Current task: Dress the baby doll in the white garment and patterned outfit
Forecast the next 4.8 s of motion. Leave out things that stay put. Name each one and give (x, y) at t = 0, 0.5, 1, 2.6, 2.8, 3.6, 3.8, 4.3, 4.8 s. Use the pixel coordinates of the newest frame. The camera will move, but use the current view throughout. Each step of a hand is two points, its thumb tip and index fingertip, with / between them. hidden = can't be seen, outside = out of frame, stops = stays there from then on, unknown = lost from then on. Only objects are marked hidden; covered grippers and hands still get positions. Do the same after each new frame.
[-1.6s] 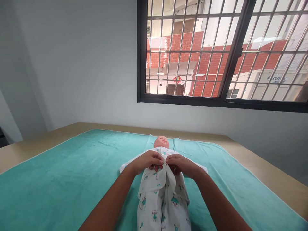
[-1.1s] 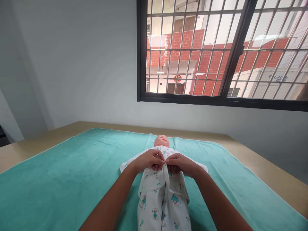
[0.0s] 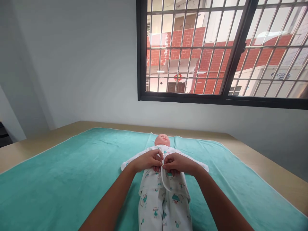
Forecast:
left hand: (164, 165)/(164, 161) (163, 164)/(163, 165) (136, 158)/(135, 159) (119, 159)/(115, 149) (116, 157)/(114, 150) (127, 167)/(130, 157) (138, 173)/(138, 171) (149, 190)/(147, 194) (148, 215)/(141, 220)
right hand: (164, 167)/(168, 170) (165, 167)/(166, 170) (188, 155)/(187, 157) (210, 166)/(211, 156) (210, 166)/(211, 159) (192, 169)/(191, 159) (183, 178)/(185, 178) (177, 189)/(178, 194) (175, 212)/(177, 215)

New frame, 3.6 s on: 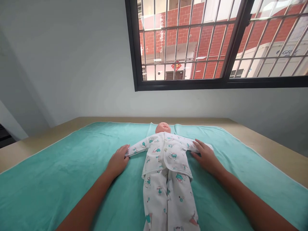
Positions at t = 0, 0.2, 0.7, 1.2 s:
left hand: (130, 156)/(132, 146) (140, 160)/(140, 158) (152, 173)/(151, 177) (152, 194)/(146, 199)
right hand: (194, 152)/(192, 144) (185, 160)/(187, 161) (180, 170)/(181, 175) (178, 190)/(180, 192)

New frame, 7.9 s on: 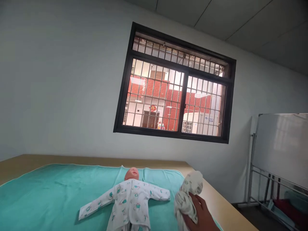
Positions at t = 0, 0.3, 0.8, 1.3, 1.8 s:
white baby shirt with teal print: (130, 201) (130, 201) (130, 201) (132, 193) (132, 199)
crumpled white garment: (188, 199) (184, 221) (178, 215) stops
right hand: (183, 213)/(184, 199) (177, 229)/(177, 214) (148, 197)/(147, 198) (133, 181)/(135, 182) (136, 179)/(134, 181)

